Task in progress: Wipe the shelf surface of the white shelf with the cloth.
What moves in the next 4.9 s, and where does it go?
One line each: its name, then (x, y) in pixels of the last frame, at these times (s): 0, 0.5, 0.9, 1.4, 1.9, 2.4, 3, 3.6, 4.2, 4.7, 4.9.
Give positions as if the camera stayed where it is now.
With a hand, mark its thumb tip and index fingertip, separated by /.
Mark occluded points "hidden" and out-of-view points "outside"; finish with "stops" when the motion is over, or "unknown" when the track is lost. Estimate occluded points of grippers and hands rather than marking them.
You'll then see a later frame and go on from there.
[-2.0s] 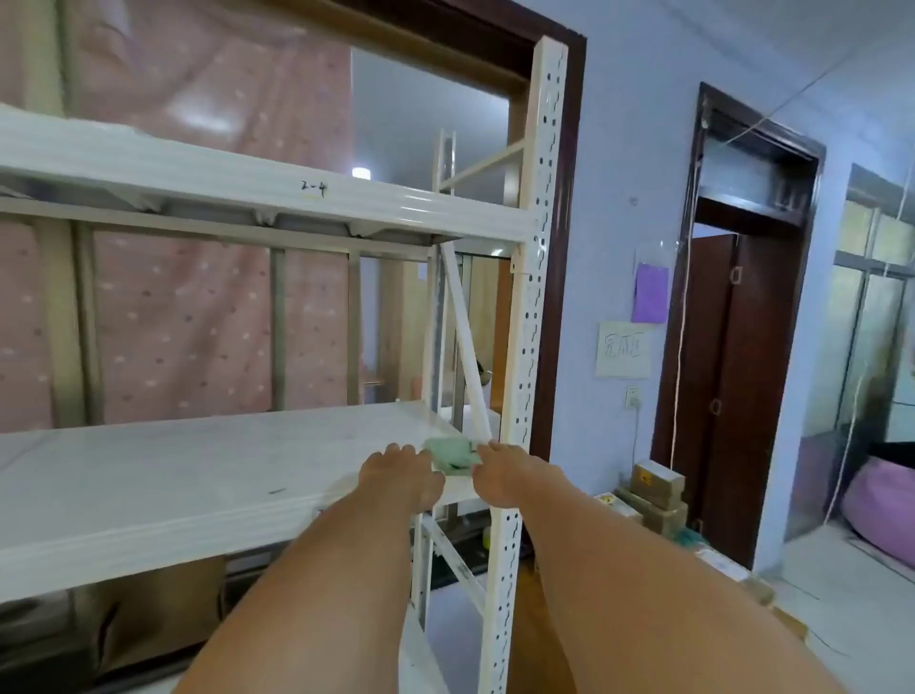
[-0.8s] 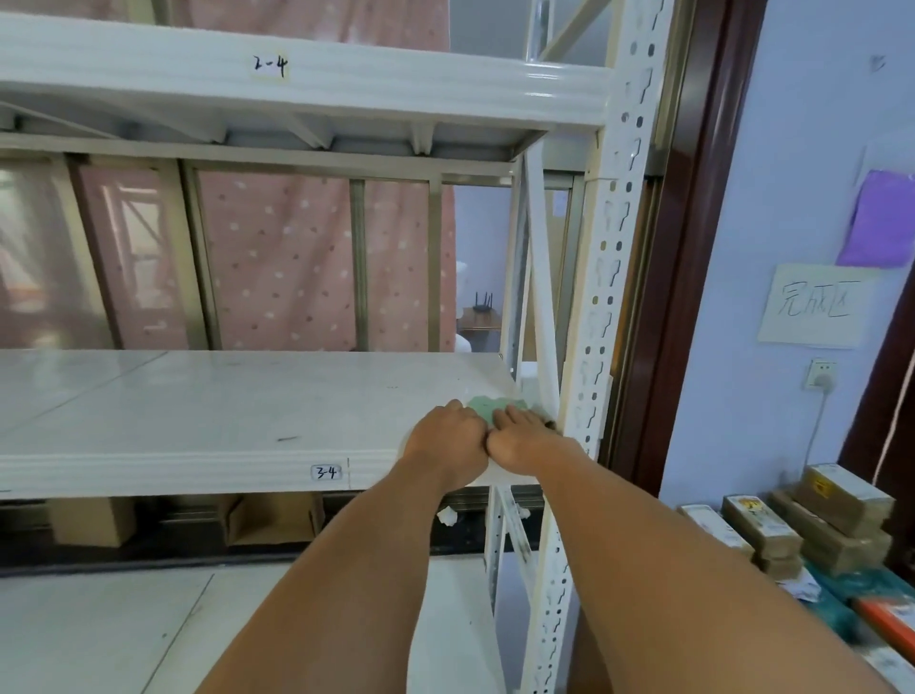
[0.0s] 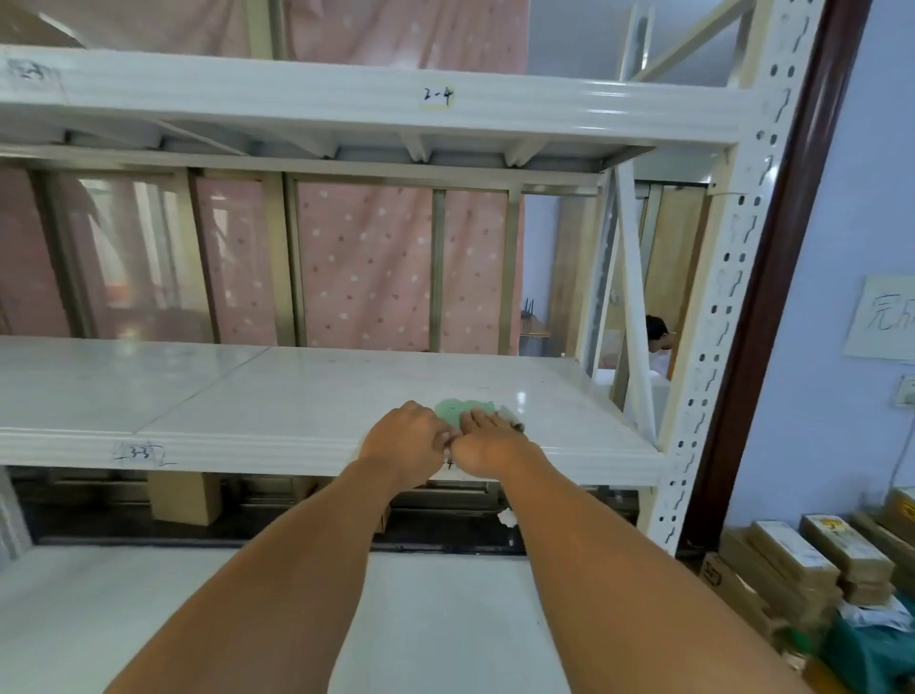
green cloth: (465, 415) (373, 409) (307, 407) (173, 407) (43, 401) outside outside outside outside outside outside
left hand: (447, 428)/(451, 441) (338, 423)/(343, 424) (276, 418)/(279, 421) (132, 425)/(152, 409) outside/(28, 404) outside outside outside outside outside outside
right hand: (452, 436)/(467, 409) (365, 430)/(376, 406) (297, 424)/(320, 399) (160, 428)/(196, 399) (11, 420)/(72, 393) outside outside outside outside outside outside

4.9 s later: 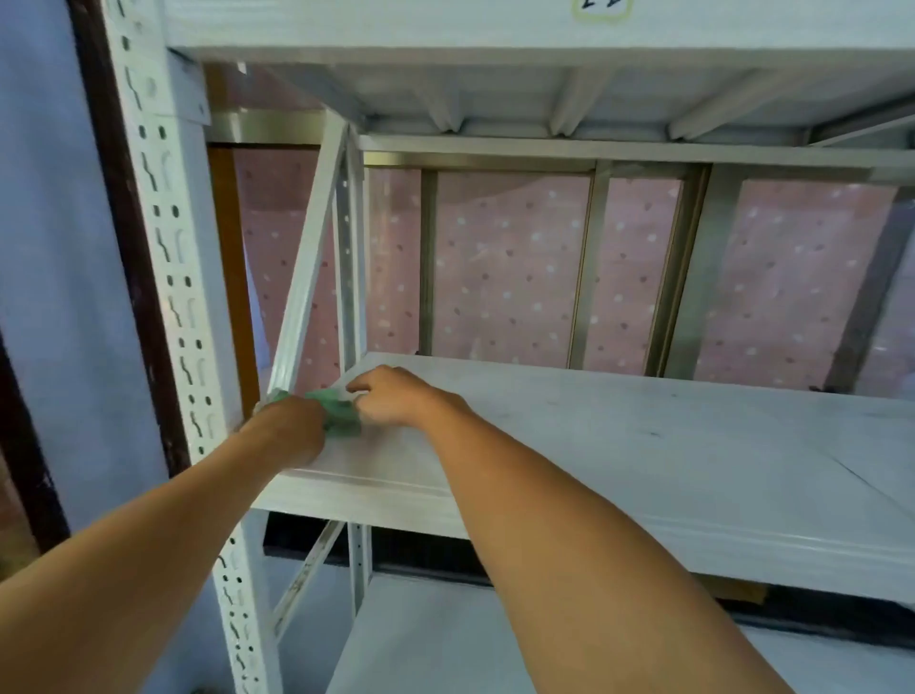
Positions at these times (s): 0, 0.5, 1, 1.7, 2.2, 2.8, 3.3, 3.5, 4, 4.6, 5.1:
green cloth: (329, 414) (377, 402) (382, 391) (463, 398) (575, 409) (790, 436) outside outside outside outside outside
left hand: (308, 425)/(303, 417) (377, 418)/(375, 406) (359, 401)/(353, 403) (437, 407)/(445, 397) (556, 419)/(560, 408) (761, 445)/(747, 435) (900, 465)/(876, 457) outside outside outside outside
right hand: (362, 406)/(349, 394) (431, 401)/(416, 403) (373, 408)/(372, 394) (446, 415)/(462, 399) (570, 427)/(578, 409) (794, 456)/(777, 429) outside outside outside outside outside

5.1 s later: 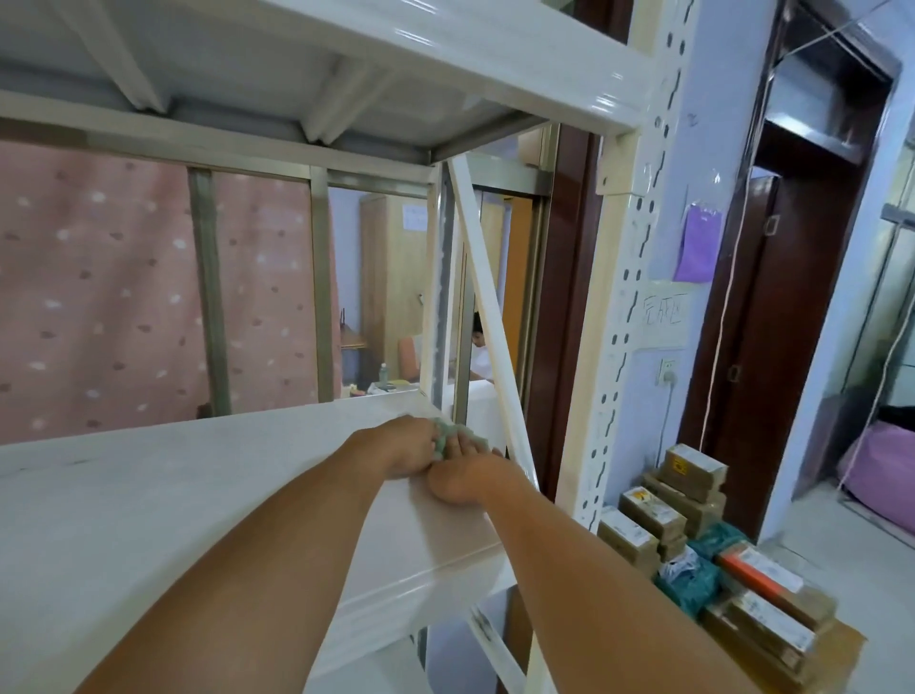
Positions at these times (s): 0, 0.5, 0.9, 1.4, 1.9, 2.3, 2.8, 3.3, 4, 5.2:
green cloth: (446, 436) (469, 423) (456, 411) (440, 397) (416, 399) (409, 396) (381, 409) (184, 457) (158, 427) outside
left hand: (432, 444)/(439, 437) (459, 430)/(481, 428) (466, 419)/(475, 428) (436, 401)/(444, 399) (409, 394)/(410, 395) (391, 401)/(391, 396) (261, 422)/(264, 430) (128, 413)/(152, 419) (91, 460)/(111, 450) outside
right hand: (431, 462)/(450, 425) (451, 446)/(485, 413) (456, 447)/(458, 439) (449, 400)/(453, 399) (424, 402)/(415, 402) (407, 397)/(416, 399) (343, 405)/(357, 388) (153, 446)/(156, 445) (121, 456)/(146, 421) outside

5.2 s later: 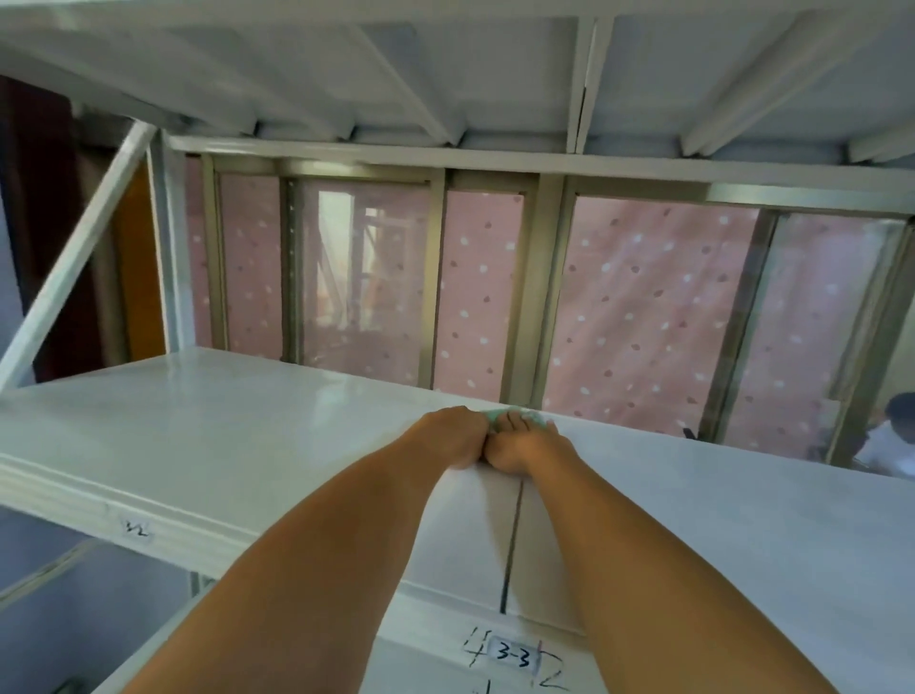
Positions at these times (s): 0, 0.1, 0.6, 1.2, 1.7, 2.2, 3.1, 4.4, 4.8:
green cloth: (512, 419) (491, 417) (408, 386) (284, 370) (187, 353) (154, 351) hidden (427, 393) (489, 400)
left hand: (477, 433)/(484, 425) (455, 431)/(464, 422) (374, 403)/(387, 400) (251, 382)/(268, 375) (144, 379)/(163, 369) (104, 372)/(116, 368) (186, 353)/(189, 357) (414, 391)/(415, 396) (479, 400)/(476, 402)
right hand: (486, 438)/(497, 411) (464, 439)/(476, 414) (382, 402)/(389, 396) (267, 392)/(288, 380) (164, 377)/(186, 354) (113, 369)/(140, 350) (205, 344)/(206, 346) (439, 390)/(441, 391) (494, 400)/(499, 401)

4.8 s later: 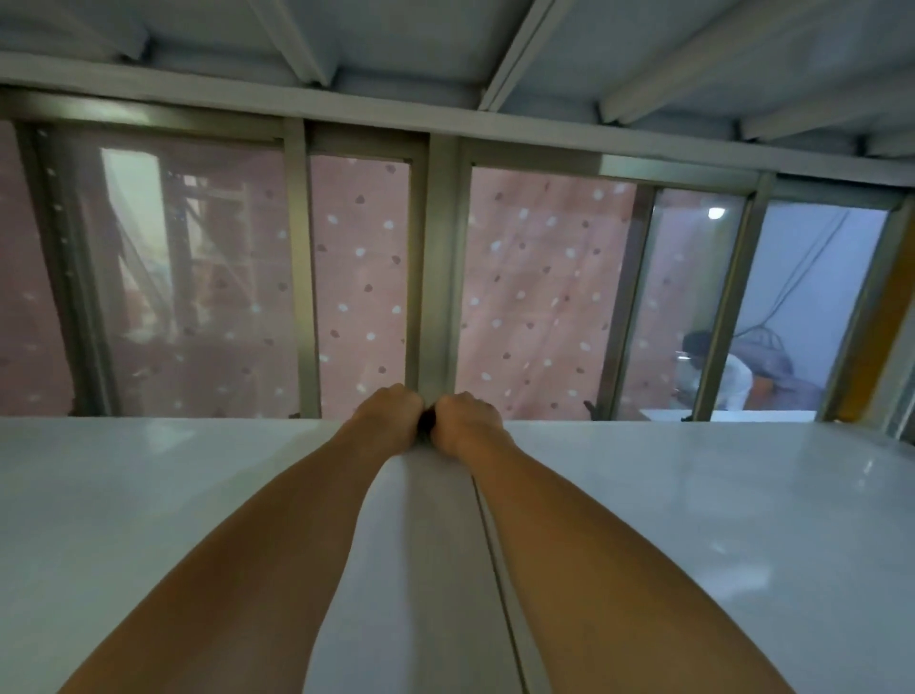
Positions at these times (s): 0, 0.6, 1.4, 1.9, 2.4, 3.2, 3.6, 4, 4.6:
green cloth: (426, 422) (580, 433) (789, 443) outside outside outside outside outside outside
left hand: (414, 425)/(409, 426) (574, 435)/(569, 434) (843, 417)/(828, 407) outside/(914, 446) outside outside outside outside (906, 506)/outside
right hand: (434, 423)/(437, 420) (587, 434)/(590, 435) (851, 415)/(836, 408) outside outside outside outside outside outside/(909, 508)

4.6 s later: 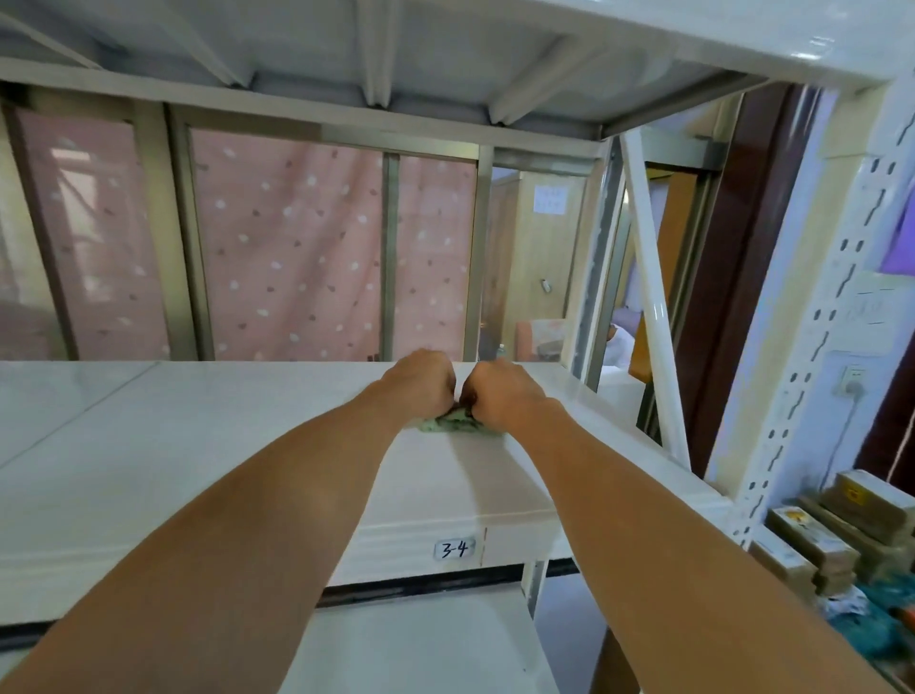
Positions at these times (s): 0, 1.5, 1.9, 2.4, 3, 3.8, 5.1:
green cloth: (456, 419) (396, 361) (387, 361) (375, 378) (319, 459) (227, 525) (288, 363)
left hand: (436, 397)/(444, 408) (378, 349)/(378, 353) (379, 360)/(376, 363) (361, 380)/(358, 382) (295, 464)/(286, 470) (172, 516)/(157, 523) (270, 352)/(268, 356)
right hand: (478, 401)/(463, 403) (386, 357)/(400, 354) (391, 353)/(393, 355) (375, 375)/(386, 378) (323, 452)/(339, 461) (243, 501)/(240, 506) (284, 355)/(296, 357)

